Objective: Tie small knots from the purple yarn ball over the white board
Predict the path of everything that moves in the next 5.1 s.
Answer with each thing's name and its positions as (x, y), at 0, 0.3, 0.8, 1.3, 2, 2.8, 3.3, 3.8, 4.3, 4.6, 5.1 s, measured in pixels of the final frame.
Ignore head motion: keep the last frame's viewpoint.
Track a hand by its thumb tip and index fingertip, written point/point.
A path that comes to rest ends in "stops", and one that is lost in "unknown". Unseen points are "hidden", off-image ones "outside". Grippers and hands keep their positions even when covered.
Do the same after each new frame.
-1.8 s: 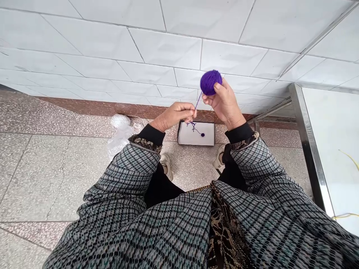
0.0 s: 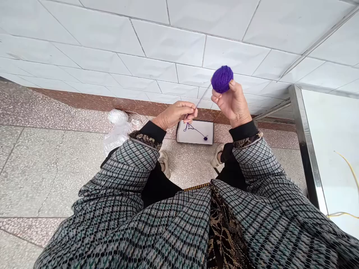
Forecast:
large purple yarn ball: (222, 79) (251, 68) (289, 65) (199, 98) (222, 86) (198, 99) (201, 121) (204, 104) (208, 91) (205, 125) (202, 127)
left hand: (197, 112)/(194, 116) (190, 101)/(189, 108) (157, 113)/(149, 115) unknown
right hand: (223, 72)/(216, 81) (256, 67)/(243, 68) (294, 67)/(288, 66) (198, 91)/(197, 85) (223, 85)/(214, 86) (196, 92)/(198, 91) (198, 122)/(198, 116) (198, 106)/(202, 100) (202, 91)/(207, 87) (206, 126)/(197, 114) (203, 129)/(200, 122)

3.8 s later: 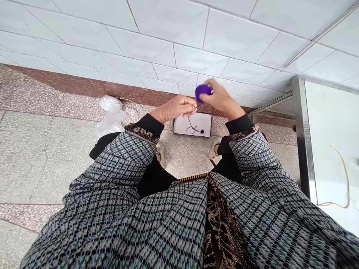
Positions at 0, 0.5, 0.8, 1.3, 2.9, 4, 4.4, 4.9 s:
large purple yarn ball: (203, 93) (208, 79) (203, 115) (201, 117) (205, 80) (201, 91) (199, 95) (211, 110)
left hand: (194, 110)/(189, 114) (195, 114)/(189, 118) (187, 106)/(184, 110) (195, 113)/(191, 117) (191, 98)/(195, 101) (189, 109)/(187, 114) (194, 111)/(193, 117) (195, 101)/(183, 109)
right hand: (196, 95)/(201, 89) (201, 78)/(207, 75) (204, 115)/(195, 103) (201, 120)/(198, 113) (204, 78)/(201, 81) unknown

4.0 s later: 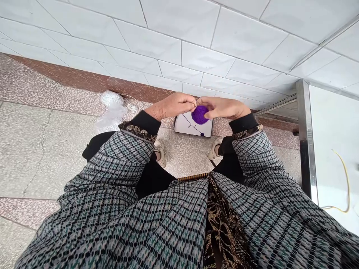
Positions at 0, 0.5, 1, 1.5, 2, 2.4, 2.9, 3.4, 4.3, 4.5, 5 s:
large purple yarn ball: (205, 91) (203, 94) (215, 109) (202, 118) (203, 103) (214, 73) (224, 68) (214, 84) (202, 121) (218, 86) (219, 82)
left hand: (192, 108)/(190, 113) (198, 110)/(196, 116) (199, 100)/(187, 107) (197, 102)/(189, 110) (200, 111)/(193, 116) (199, 110)/(193, 115) (193, 103)/(190, 108) unknown

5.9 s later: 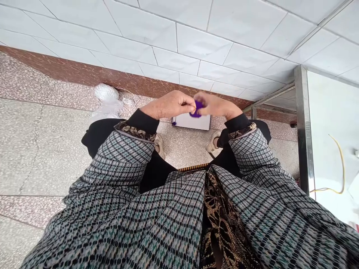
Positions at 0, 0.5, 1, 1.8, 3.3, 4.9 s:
large purple yarn ball: (196, 108) (199, 92) (199, 95) (213, 73) (193, 108) (200, 96)
left hand: (192, 109)/(191, 114) (195, 112)/(192, 118) (193, 112)/(192, 116) (193, 109)/(191, 113) (187, 96)/(188, 101) (195, 107)/(193, 111)
right hand: (194, 111)/(193, 100) (196, 95)/(201, 87) (202, 97)/(198, 86) (208, 75)/(213, 71) (195, 108)/(196, 92) (195, 100)/(199, 88)

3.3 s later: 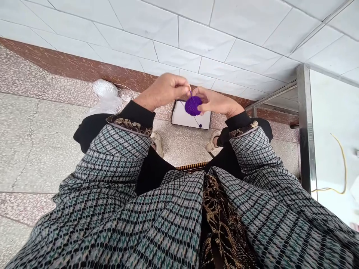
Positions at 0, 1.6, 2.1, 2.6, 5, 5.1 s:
large purple yarn ball: (194, 105) (201, 93) (208, 72) (205, 80) (194, 110) (210, 74)
left hand: (188, 93)/(189, 98) (196, 104)/(194, 108) (196, 111)/(194, 115) unknown
right hand: (196, 105)/(197, 89) (196, 97)/(200, 85) (208, 73)/(214, 67) (204, 83)/(204, 75) (194, 106)/(193, 90) (210, 77)/(208, 68)

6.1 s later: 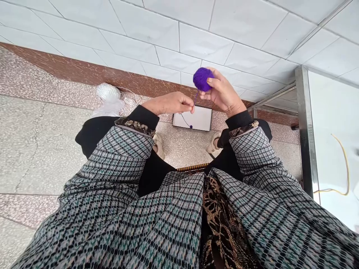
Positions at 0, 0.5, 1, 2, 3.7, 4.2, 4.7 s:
large purple yarn ball: (203, 79) (216, 67) (205, 82) (200, 99) (201, 83) (212, 67) (205, 83)
left hand: (191, 110)/(190, 113) (188, 102)/(189, 107) unknown
right hand: (199, 81)/(202, 76) (205, 69)/(209, 72) (208, 85)/(202, 76) (195, 102)/(198, 91) (199, 84)/(205, 79) (211, 72)/(212, 65) (206, 86)/(200, 76)

